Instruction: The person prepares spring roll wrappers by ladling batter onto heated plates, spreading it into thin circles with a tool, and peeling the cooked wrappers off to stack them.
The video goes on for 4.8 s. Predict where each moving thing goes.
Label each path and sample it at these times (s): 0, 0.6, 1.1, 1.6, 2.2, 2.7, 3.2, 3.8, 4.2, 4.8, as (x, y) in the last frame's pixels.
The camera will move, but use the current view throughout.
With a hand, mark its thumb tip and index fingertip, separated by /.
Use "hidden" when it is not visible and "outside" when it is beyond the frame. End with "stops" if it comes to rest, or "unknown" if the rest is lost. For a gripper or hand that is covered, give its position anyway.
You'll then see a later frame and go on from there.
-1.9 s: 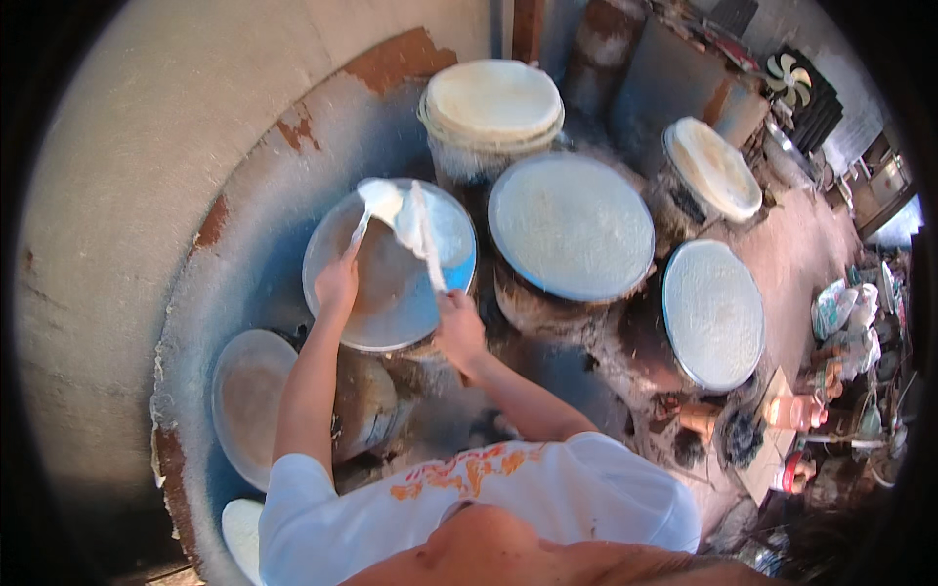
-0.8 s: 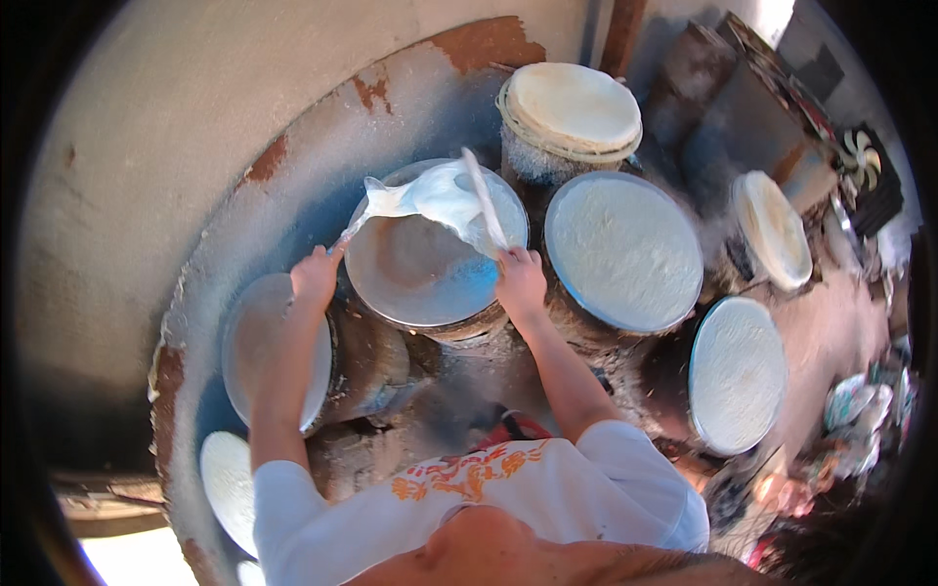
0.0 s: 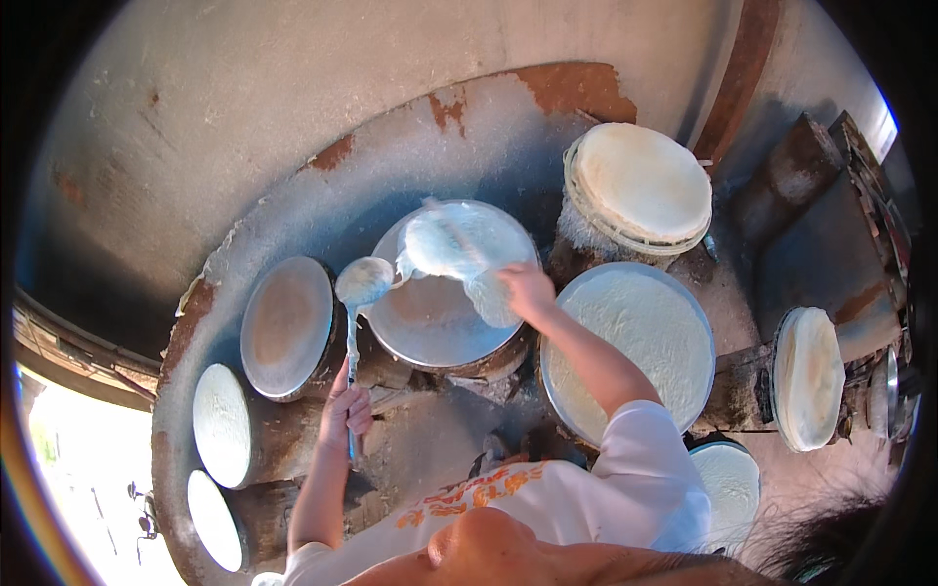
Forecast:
metal ladle: (353, 322) (388, 325) (364, 302) (374, 343) (297, 328) (255, 368) (294, 358) (374, 317) (387, 316) (363, 343)
long wooden spreading spatula: (476, 252) (436, 272) (449, 289) (449, 289) (434, 330) (425, 359) (478, 354) (518, 367) (492, 350) (404, 340)
left hand: (354, 390)/(349, 355) (381, 358)/(378, 357) (372, 354)/(370, 328) (379, 368)/(373, 347) (296, 368)/(300, 338) (260, 403)/(264, 372) (297, 401)/(299, 362) (354, 331)/(353, 344) (385, 316)/(368, 328) (365, 342)/(354, 349)
right hand: (514, 288)/(498, 274) (491, 303)/(477, 296) (506, 291)/(491, 288) (512, 303)/(496, 292) (447, 376)/(450, 355) (416, 374)/(423, 370) (471, 383)/(477, 369) (494, 409)/(505, 391) (500, 386)/(504, 371) (426, 384)/(432, 367)

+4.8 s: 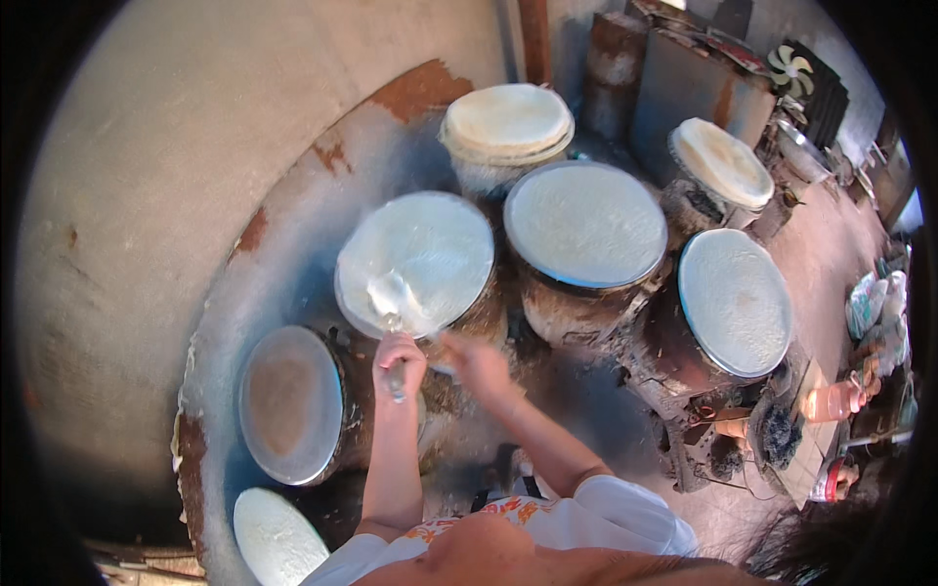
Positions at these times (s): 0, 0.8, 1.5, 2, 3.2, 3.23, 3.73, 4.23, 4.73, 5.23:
metal ladle: (391, 322) (291, 370) (268, 373) (260, 407) (289, 448) (292, 448) (311, 423) (336, 467) (294, 448) (239, 530)
long wooden spreading spatula: (421, 318) (352, 365) (310, 359) (303, 364) (287, 400) (288, 401) (269, 376) (308, 401) (309, 364) (307, 479)
left hand: (393, 321)/(385, 333) (289, 386)/(292, 394) (283, 390)/(270, 374) (278, 422)/(263, 408) (335, 467)/(306, 461) (341, 469)/(312, 464) (362, 457)/(333, 449) (386, 486)/(356, 483) (333, 464)/(315, 465) (282, 535)/(255, 530)
right hand: (463, 344)/(458, 327) (373, 412)/(368, 396) (355, 389)/(340, 374) (347, 393)/(331, 381) (318, 362)/(311, 372) (320, 358)/(312, 368) (302, 360)/(294, 369) (330, 335)/(320, 353) (353, 327)/(338, 338) (322, 481)/(323, 476)

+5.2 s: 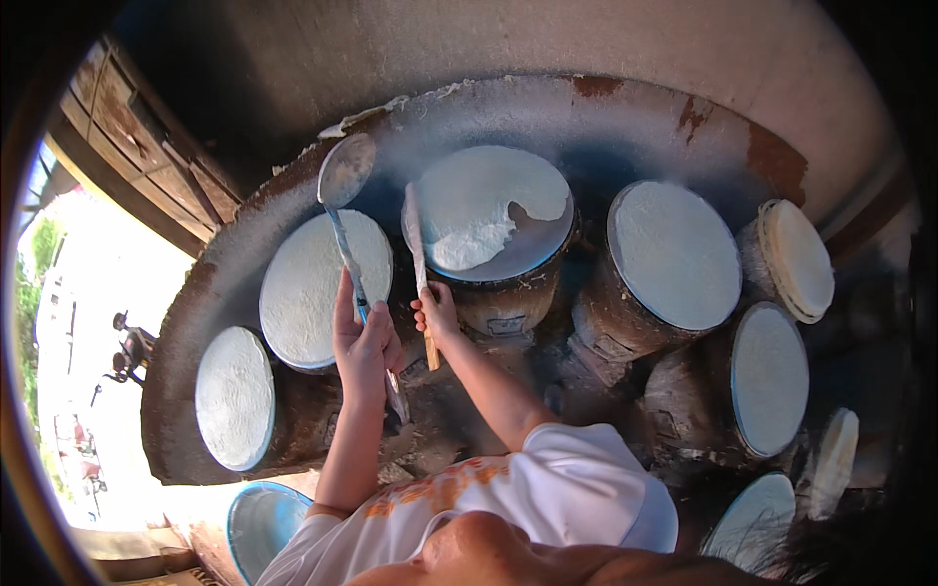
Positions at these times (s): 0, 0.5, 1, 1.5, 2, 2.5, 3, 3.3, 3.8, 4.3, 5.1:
metal ladle: (344, 249) (341, 277) (442, 228) (538, 197) (518, 207) (490, 263) (254, 471) (311, 543) (316, 517) (304, 510) (304, 510)
long wooden spreading spatula: (419, 271) (507, 272) (561, 248) (551, 217) (573, 236) (486, 248) (530, 333) (338, 473) (310, 434) (315, 436) (290, 430)
left hand: (385, 299)/(356, 265) (377, 345)/(349, 297) (460, 304)/(433, 259) (530, 250)/(509, 220) (499, 216)/(495, 225) (499, 260)/(495, 274) (282, 497)/(296, 524) (310, 530)/(312, 540) (306, 492)/(306, 489) (295, 501)/(295, 492) (259, 450)/(242, 436)
right hand: (430, 287)/(432, 282) (495, 293)/(495, 292) (568, 267)/(562, 264) (573, 261)/(569, 250) (593, 267)/(588, 253) (538, 297)/(536, 286) (538, 352)/(535, 335) (402, 484)/(390, 467) (383, 447)/(369, 433) (373, 449)/(359, 435) (341, 423)/(330, 412)

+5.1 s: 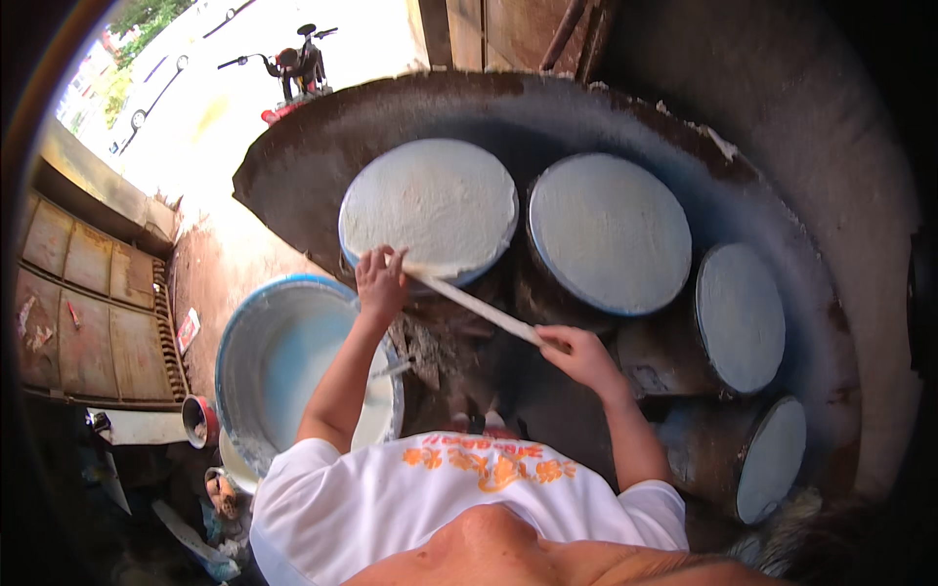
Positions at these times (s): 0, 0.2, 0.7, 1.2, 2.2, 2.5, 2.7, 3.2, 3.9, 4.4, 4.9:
long wooden spreading spatula: (484, 309) (542, 315) (587, 227) (541, 182) outside outside outside outside hidden (780, 584) (788, 582)
thin round spring roll wrapper: (428, 208) (431, 201) (438, 141) (451, 227) outside outside outside outside (783, 585) (799, 545) (803, 543)
left hand: (401, 280)/(401, 253) (404, 256)/(405, 249) (376, 126)/(366, 124) (432, 308)/(436, 300) outside outside outside outside (817, 567)/(822, 561) (798, 510)/(801, 515) (777, 504)/(789, 501)
right hand: (551, 357)/(546, 336) (599, 380)/(591, 362) (580, 295)/(583, 299) (517, 225)/(528, 237) outside outside outside outside outside (768, 571)/(770, 570) (767, 573)/(767, 569)

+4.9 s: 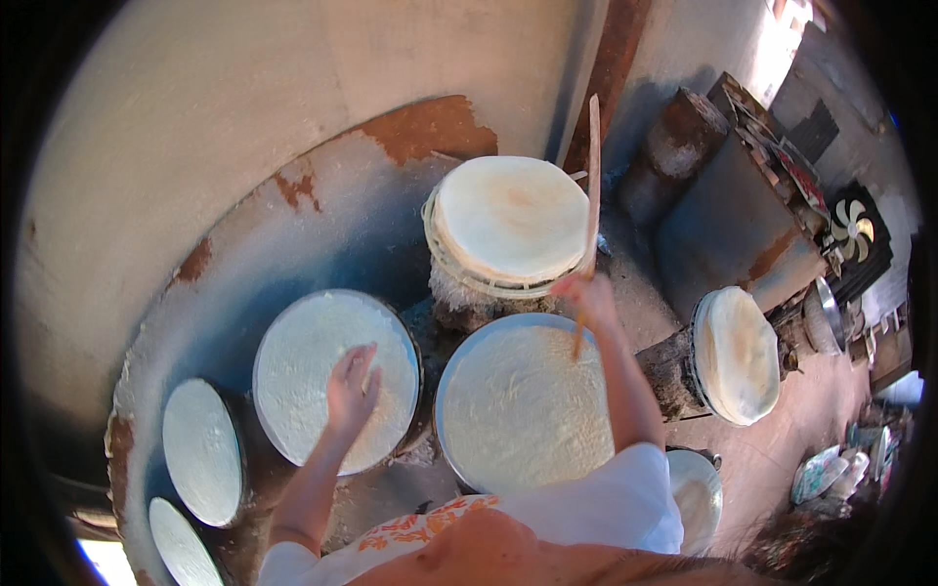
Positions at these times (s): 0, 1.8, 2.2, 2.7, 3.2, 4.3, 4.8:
long wooden spreading spatula: (592, 220) outside outside outside hidden outside outside
left hand: (385, 376)/(380, 348) outside outside outside unknown
right hand: (559, 291)/(551, 291) outside outside outside unknown

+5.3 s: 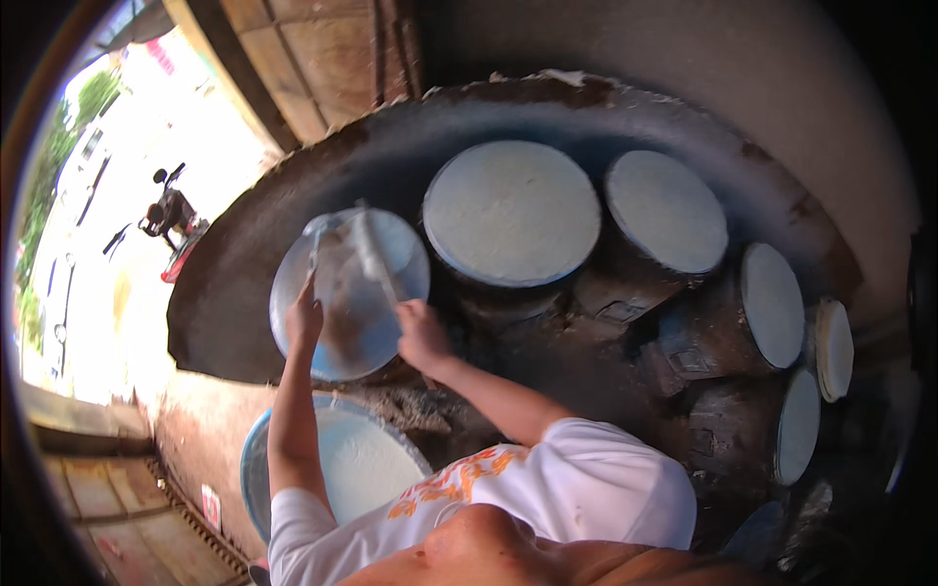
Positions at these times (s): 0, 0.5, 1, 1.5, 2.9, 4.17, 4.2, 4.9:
metal ladle: (314, 261) (275, 310) (289, 321) (288, 338) (250, 354) (216, 519) (215, 516) (275, 402)
long wooden spreading spatula: (384, 275) (379, 248) (372, 244) (365, 220) (352, 306) (375, 372) (376, 362) (390, 357)
left hand: (315, 304)/(312, 273) (293, 337)/(282, 317) (291, 343)/(300, 366) (312, 370)/(303, 355) (282, 391)/(293, 387) (282, 564)/(248, 529) (286, 564)/(248, 527) (337, 453)/(287, 415)
right hand: (414, 326)/(402, 306) (416, 296)/(404, 286) (422, 280)/(409, 272) (408, 248)/(393, 246) (409, 257)/(387, 266) (382, 396)/(385, 384) (382, 389)/(384, 379) (436, 360)/(426, 347)

